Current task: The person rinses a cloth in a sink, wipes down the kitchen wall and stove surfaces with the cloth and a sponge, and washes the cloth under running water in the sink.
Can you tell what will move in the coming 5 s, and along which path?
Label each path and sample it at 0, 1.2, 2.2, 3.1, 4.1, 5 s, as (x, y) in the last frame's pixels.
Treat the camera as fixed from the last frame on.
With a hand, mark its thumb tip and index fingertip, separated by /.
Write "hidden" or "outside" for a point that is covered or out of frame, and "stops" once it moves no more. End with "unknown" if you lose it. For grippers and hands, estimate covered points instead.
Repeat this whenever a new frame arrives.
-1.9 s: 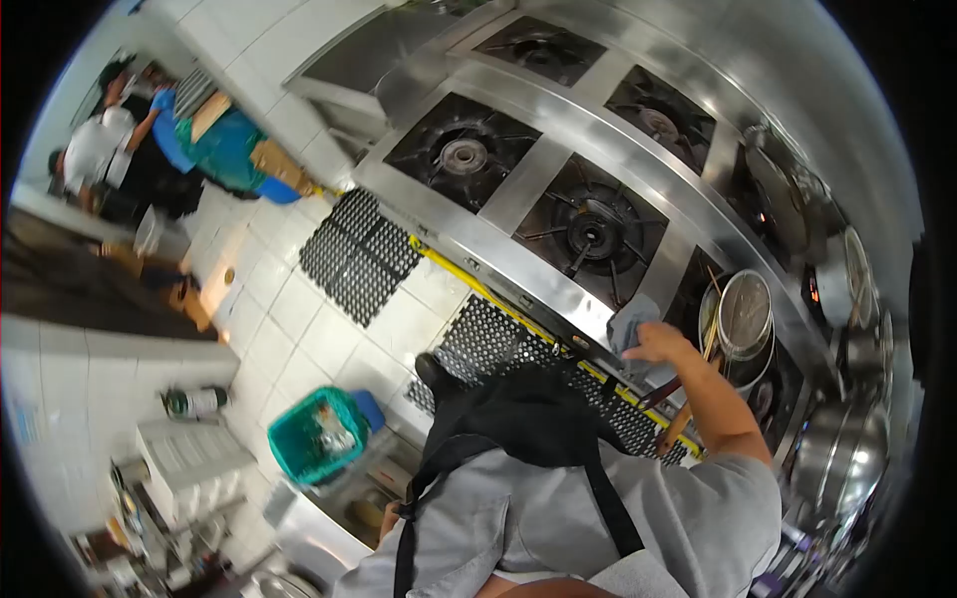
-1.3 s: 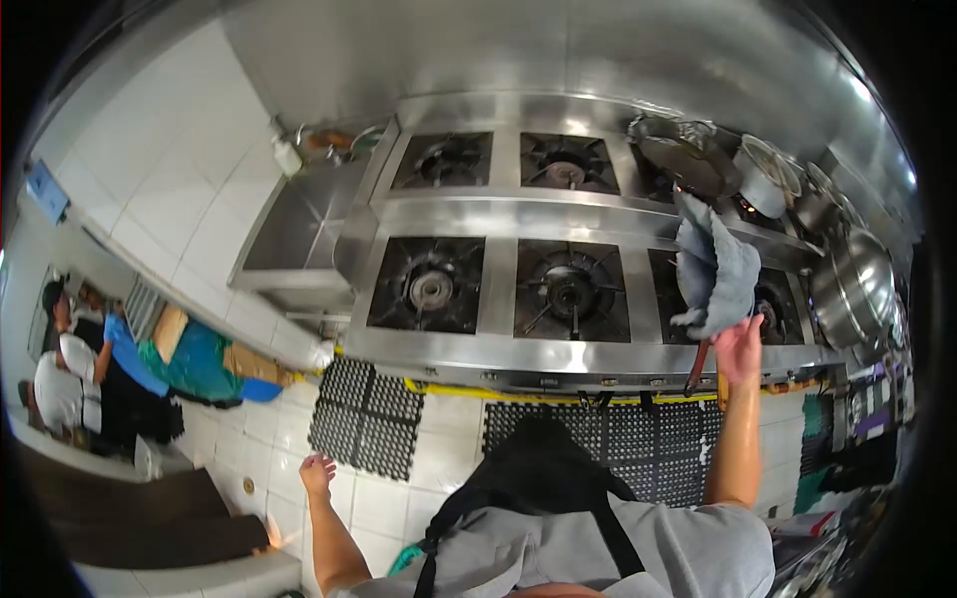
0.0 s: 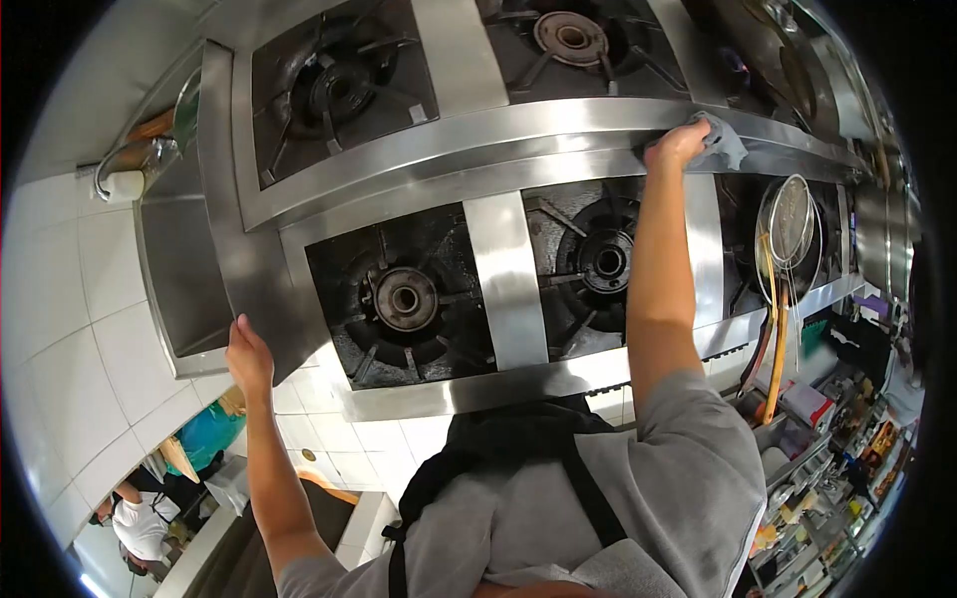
gray cleaning cloth: (719, 142) (276, 333) (295, 255) (503, 367) (423, 386) (376, 226)
left hand: (241, 311)/(247, 320) (206, 339)/(225, 315) (216, 332)/(233, 330) (230, 317)/(245, 327) (235, 317)/(239, 313) (238, 317)/(238, 319)
right hand: (702, 117)/(687, 125) (267, 369)/(266, 360) (292, 295)/(298, 267) (492, 367)/(507, 329) (412, 413)/(395, 382) (391, 225)/(359, 217)

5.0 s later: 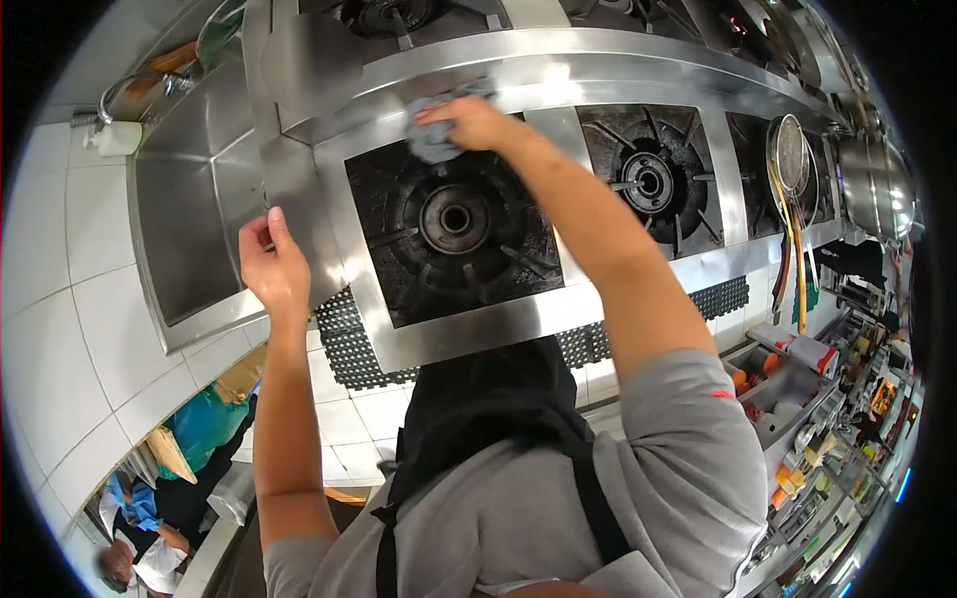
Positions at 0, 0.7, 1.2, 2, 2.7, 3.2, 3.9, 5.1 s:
gray cleaning cloth: (441, 124) (481, 107) (720, 112) (730, 249) hidden hidden hidden hidden
green scouring pad: hidden hidden hidden hidden (120, 120) (166, 71) (176, 21) (473, 119)
left hand: (277, 205)/(271, 218) (279, 205)/(274, 219) (276, 205)/(268, 229) (256, 236)/(265, 244) (219, 322)/(217, 322) (212, 285)/(208, 289) (216, 283)/(213, 286) (238, 274)/(232, 279)
right hand: (451, 130)/(417, 122) (454, 136)/(442, 118) (715, 113)/(715, 104) (745, 250)/(758, 235) (241, 117)/(226, 93) (181, 67)/(178, 44) outside (508, 136)/(494, 111)

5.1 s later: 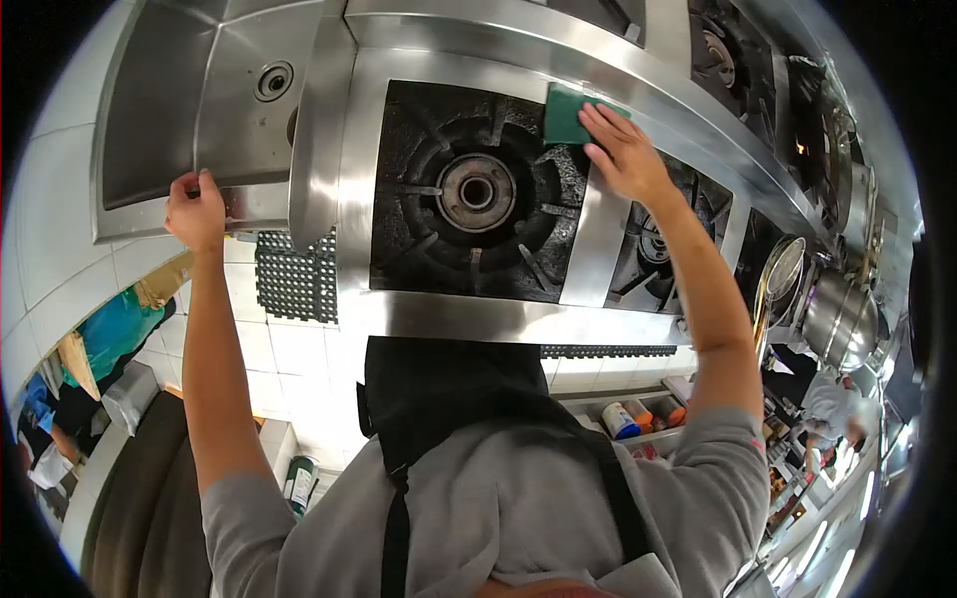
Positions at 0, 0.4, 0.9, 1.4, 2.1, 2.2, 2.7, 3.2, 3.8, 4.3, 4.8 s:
green scouring pad: (579, 117) (488, 93) (521, 102) (545, 88) (541, 79) (495, 71) (524, 74) (576, 91) (591, 113) outside outside
right hand: (584, 144)/(583, 111) (501, 107)/(493, 80) (532, 112)/(526, 95) (507, 112)/(498, 79) (501, 99)/(488, 77) (459, 102)/(445, 80) (468, 95)/(457, 73) (523, 110)/(517, 88) (580, 117)/(578, 97) outside (657, 41)/(672, 22)

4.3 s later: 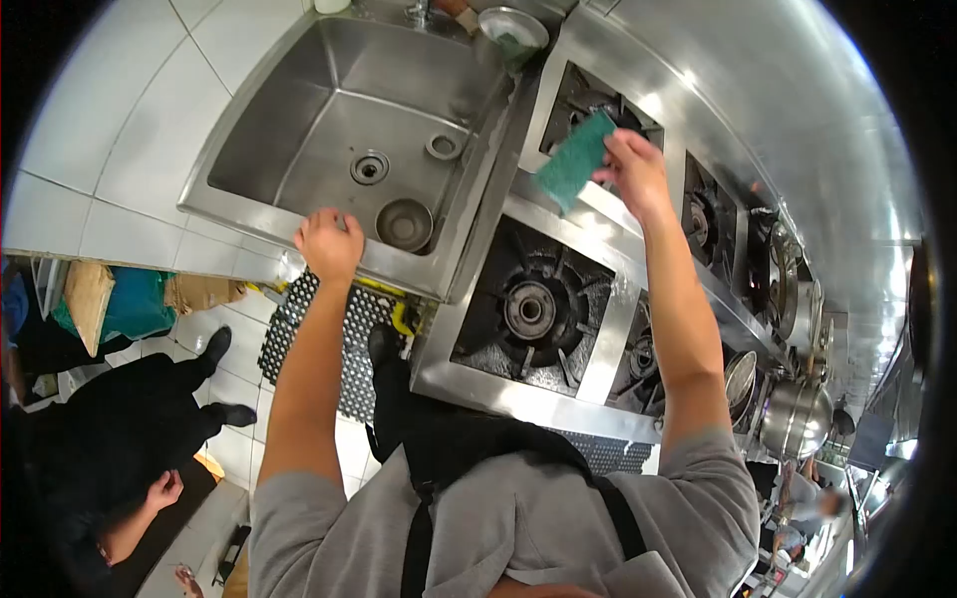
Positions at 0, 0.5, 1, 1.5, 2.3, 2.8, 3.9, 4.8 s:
gray cleaning cloth: hidden hidden hidden hidden (634, 301) (617, 265) (489, 376) (605, 304)
green scouring pad: (577, 158) (546, 93) (514, 39) stops
left hand: (346, 213)/(336, 211) (348, 213)/(340, 212) (376, 311)/(360, 299) (299, 440)/(286, 440) (311, 428)/(302, 431) (336, 382)/(331, 384) (332, 379)/(329, 386) (318, 426)/(316, 429)
right hand: (612, 131)/(606, 134) (670, 224)/(678, 212) (665, 392)/(672, 396) (683, 366)/(700, 361) (615, 298)/(635, 290) (605, 256)/(623, 255) (501, 410)/(485, 397) (580, 311)/(583, 300)

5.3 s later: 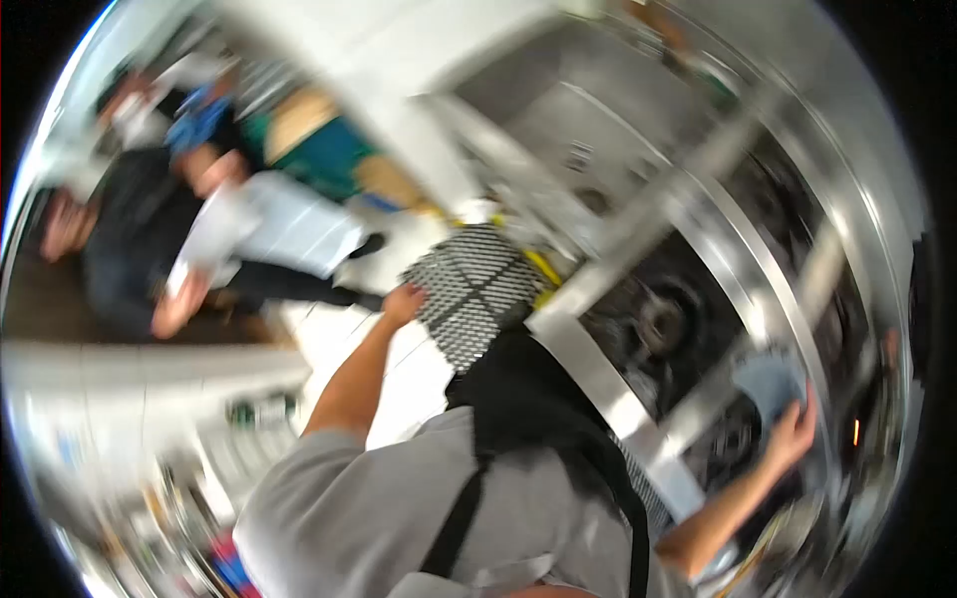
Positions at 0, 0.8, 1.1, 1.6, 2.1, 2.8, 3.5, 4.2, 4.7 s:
gray cleaning cloth: (769, 384) (714, 393) (663, 462) (699, 531) (681, 516) (711, 398) (713, 395) (728, 375) (726, 376)
left hand: (422, 286)/(422, 289) (413, 467)/(410, 469) (441, 473)/(437, 472) (444, 454)/(434, 454) (516, 425)/(512, 422) (631, 258)/(613, 240) (666, 204)/(638, 218) (652, 218)/(633, 214) (651, 216)/(632, 211)
right hand: (797, 394)/(810, 376) (692, 377)/(719, 366) (635, 462)/(662, 441) (682, 535)/(706, 521) (686, 526)/(697, 507) (689, 410)/(714, 389) (686, 402)/(717, 384) (701, 379)/(732, 366) (694, 386)/(733, 368)

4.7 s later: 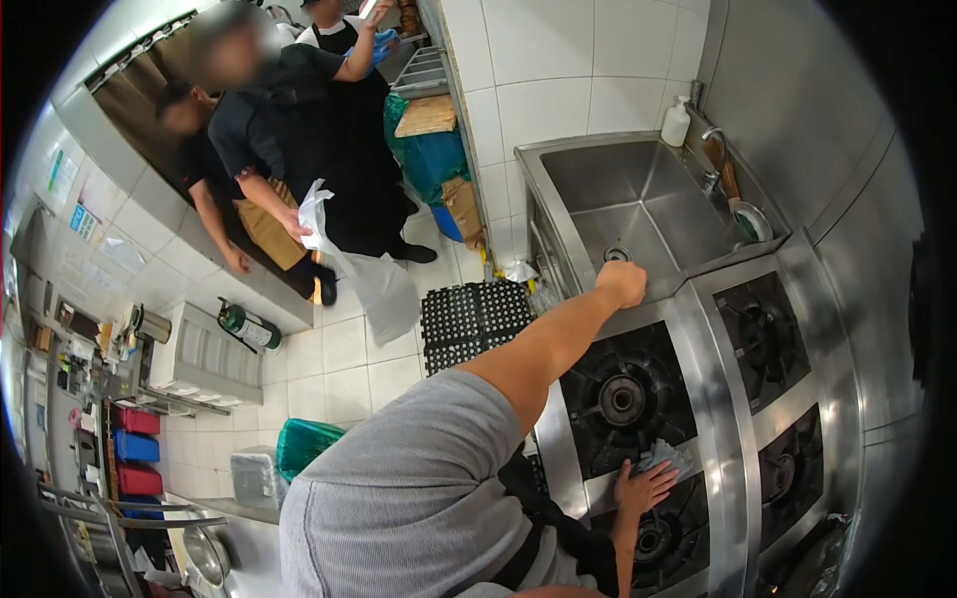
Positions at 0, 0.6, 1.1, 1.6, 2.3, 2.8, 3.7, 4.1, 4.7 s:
gray cleaning cloth: (662, 462) (677, 470) (687, 445) (684, 409) (715, 521) (656, 306) (612, 370) (630, 342) (648, 311)
left hand: (642, 291)/(629, 284) (642, 290)/(630, 284) (639, 288)/(629, 283) (640, 292)/(623, 276) (648, 292)/(627, 278) (653, 295)/(629, 283) (662, 288)/(635, 292) (661, 290)/(632, 294) (650, 294)/(635, 290)
right hand: (629, 460)/(672, 458) (679, 480)/(689, 470) (671, 456)/(691, 439) (684, 427)/(690, 413) (715, 529)/(721, 523) (664, 307)/(666, 301) (635, 372)/(640, 361) (638, 302)/(633, 292) (624, 307)/(614, 300)

